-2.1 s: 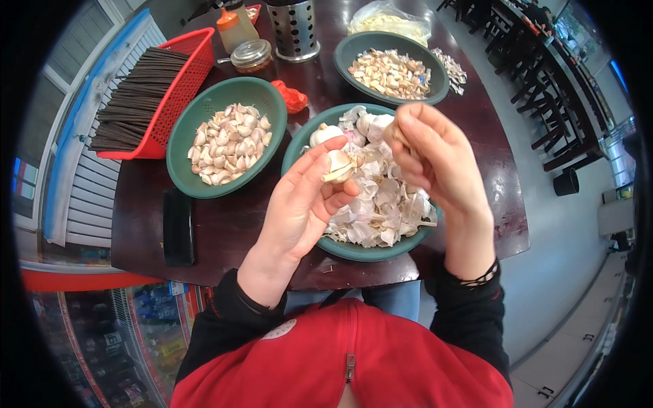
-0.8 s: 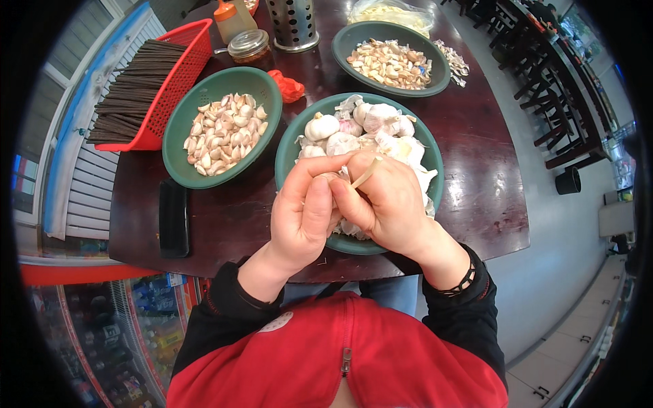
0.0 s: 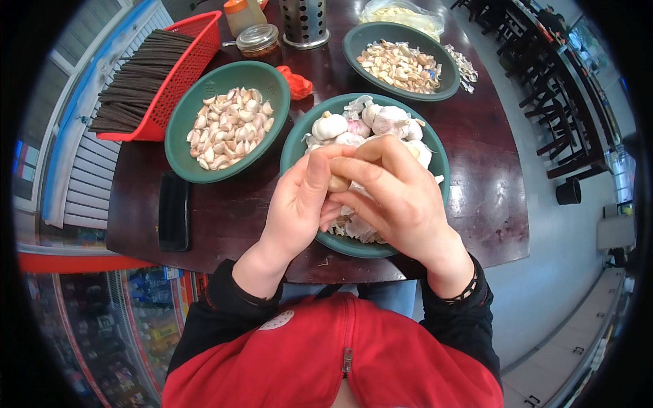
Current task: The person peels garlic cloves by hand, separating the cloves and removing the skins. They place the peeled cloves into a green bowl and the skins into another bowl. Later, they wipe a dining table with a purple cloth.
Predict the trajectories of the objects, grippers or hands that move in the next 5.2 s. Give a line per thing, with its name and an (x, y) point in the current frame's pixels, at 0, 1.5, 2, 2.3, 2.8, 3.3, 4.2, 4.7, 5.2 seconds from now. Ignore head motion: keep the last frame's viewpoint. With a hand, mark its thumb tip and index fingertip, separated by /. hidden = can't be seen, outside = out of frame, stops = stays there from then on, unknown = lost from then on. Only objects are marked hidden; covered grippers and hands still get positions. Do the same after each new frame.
small cluster of garlic cloves: (339, 182) (350, 180) (338, 163) (350, 177) (353, 177) (353, 159) (358, 189) (349, 162) (344, 167)
single garlic clove: hidden hidden hidden hidden hidden hidden hidden (404, 158) (382, 157)
left hand: (310, 148)/(355, 147) (359, 205)/(354, 169) (344, 183)/(334, 143) (347, 190)/(354, 161) (349, 190)/(356, 163) (332, 172)/(345, 142) (355, 200)/(364, 174) (335, 170)/(345, 146) (324, 172)/(343, 152)
right hand: (344, 197)/(336, 162) (369, 180)/(381, 173) (382, 171)/(385, 157) (371, 183)/(374, 157) (377, 186)/(377, 175) (364, 197)/(371, 186) (372, 188)/(369, 177) (373, 167)/(373, 153) (391, 153)/(374, 154)

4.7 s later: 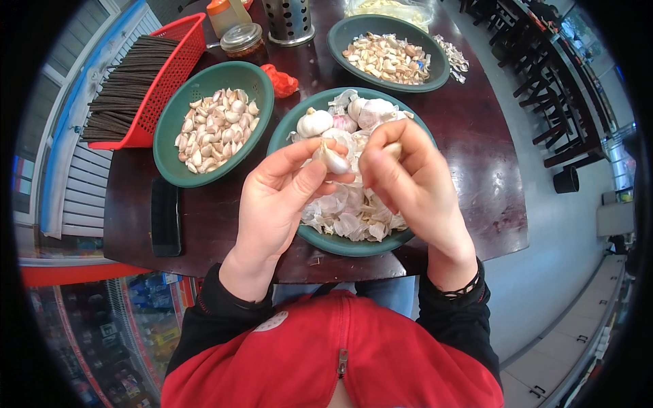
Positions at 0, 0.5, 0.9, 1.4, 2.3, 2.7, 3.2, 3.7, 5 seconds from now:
whole white garlic bulb: (314, 123) (314, 123) (314, 123) (314, 123) (312, 129) (304, 170) (327, 203) (319, 175) hidden
single garlic clove: (391, 152) (367, 152) (272, 83) hidden hidden hidden hidden hidden hidden
left hand: (319, 168)/(329, 142) (306, 171)/(326, 149) (206, 173)/(202, 123) (180, 178)/(177, 129) (226, 159)/(234, 115) (290, 154)/(314, 119) (331, 219)/(336, 162) (306, 176)/(332, 135) (321, 158)/(333, 128)
right hand: (358, 163)/(359, 148) (376, 148)/(358, 149) (244, 106)/(262, 99) (358, 108)/(356, 87) (323, 122)/(320, 113) (338, 183)/(329, 165) (338, 197)/(347, 189) (401, 129)/(392, 125) (371, 221)/(349, 182)

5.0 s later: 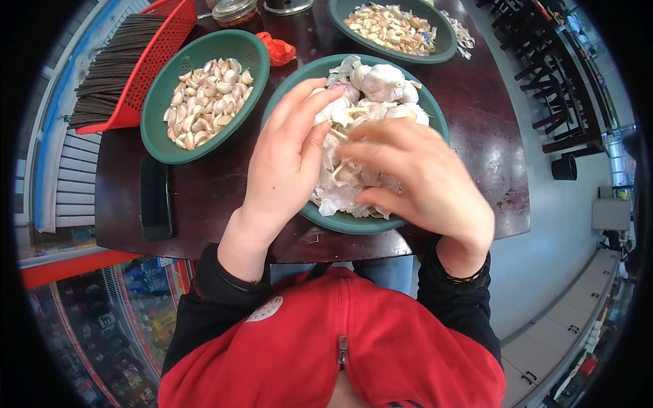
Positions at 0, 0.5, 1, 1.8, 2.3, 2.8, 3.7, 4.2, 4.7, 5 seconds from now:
whole white garlic bulb: hidden hidden hidden (322, 166) (330, 168) (323, 134) (336, 120) (335, 134) (326, 120) (355, 169)
left hand: (321, 127)/(335, 95) (346, 175)/(348, 148) (345, 181)/(360, 146) (349, 192)/(348, 136) (375, 201)/(335, 130) (323, 158)/(324, 83) (329, 157)/(313, 87) (297, 141)/(321, 95) (304, 137)/(300, 80) (309, 178)/(348, 106)
right hand: (375, 196)/(352, 153) (396, 165)/(382, 143) (402, 145)/(392, 119) (345, 177)/(349, 161) (339, 145)/(350, 149) (467, 80)/(447, 82) (360, 131)/(370, 121) (384, 108)/(391, 102) (375, 147)/(369, 98) (381, 112)/(380, 109)

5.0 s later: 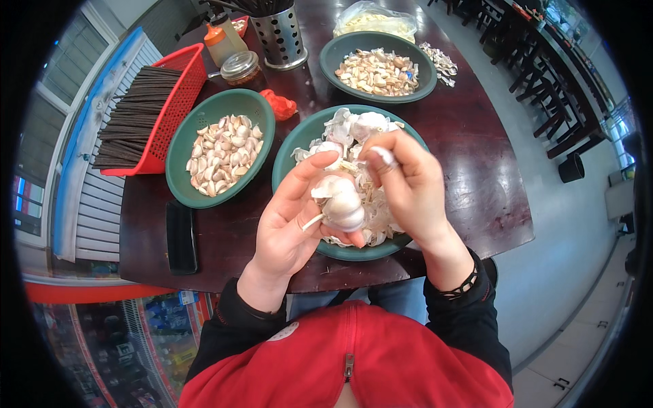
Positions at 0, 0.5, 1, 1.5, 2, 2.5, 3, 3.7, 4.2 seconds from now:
whole white garlic bulb: (339, 203) (328, 176) (330, 177) (348, 194) (352, 201) (323, 175) (321, 179) (333, 188) (326, 182)
left hand: (308, 213)/(336, 155) (334, 202)/(308, 148) (333, 196)/(310, 141) (344, 216)/(320, 148) (348, 219)/(322, 142) (310, 198)/(306, 135) (339, 200)/(316, 153) (332, 207)/(327, 159) (333, 197)/(326, 161)
right hand: (366, 155)/(364, 153) (365, 172)/(364, 156) (364, 182)/(357, 164) (370, 173)/(372, 165) (361, 187)/(363, 187) (363, 157)/(360, 151) (346, 186)/(354, 171) (368, 163)/(376, 157) (353, 181)/(356, 170)

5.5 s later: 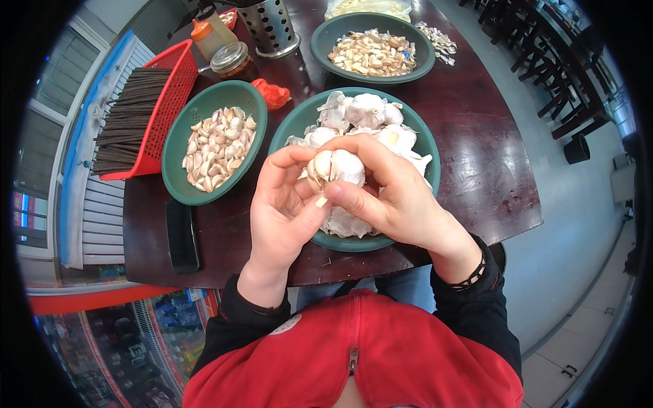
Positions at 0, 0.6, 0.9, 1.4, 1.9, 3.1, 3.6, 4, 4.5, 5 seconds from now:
whole white garlic bulb: (336, 171) (344, 178) (348, 187) (315, 156) (327, 169) (324, 161) (328, 165) (319, 155) (333, 175) (336, 174)
left hand: (331, 199)/(310, 145) (336, 215)/(325, 157) (338, 211)/(332, 153) (312, 176)/(294, 139) (322, 189)/(304, 146) (316, 194)/(305, 141) (310, 189)/(314, 149) (313, 181)/(304, 127) (321, 204)/(332, 142) (328, 199)/(325, 141)
right hand: (328, 187)/(324, 152) (346, 162)/(338, 169) (353, 146)/(345, 164) (335, 150)/(333, 132) (330, 152)/(321, 148) (347, 139)/(342, 126) (343, 152)/(327, 136) (335, 171)/(330, 150) (345, 142)/(350, 160) (346, 154)/(347, 165)

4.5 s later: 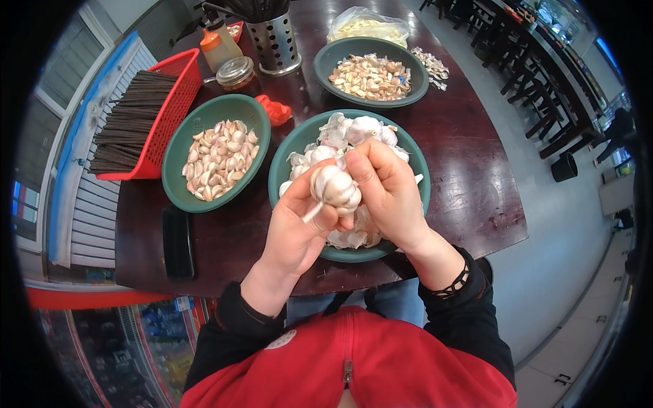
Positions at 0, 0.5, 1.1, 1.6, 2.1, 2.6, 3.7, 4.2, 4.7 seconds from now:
whole white garlic bulb: (335, 190) (337, 189) (342, 177) (320, 192) (306, 219) (327, 219) (331, 208) (325, 213) (305, 206)
left hand: (324, 215)/(334, 159) (330, 210)/(328, 158) (309, 179)/(328, 157) (317, 189)/(319, 164) (294, 183)/(307, 156) (300, 195)/(323, 172) (317, 208)/(327, 168) (305, 208)/(320, 166) (284, 171)/(328, 158)
right hand: (347, 160)/(350, 176) (347, 170)/(347, 180) (361, 175)/(340, 144) (318, 227)/(312, 169) (303, 246)/(312, 204) (306, 234)/(312, 194) (318, 209)/(321, 183) (341, 185)/(322, 183) (362, 149)/(323, 165)

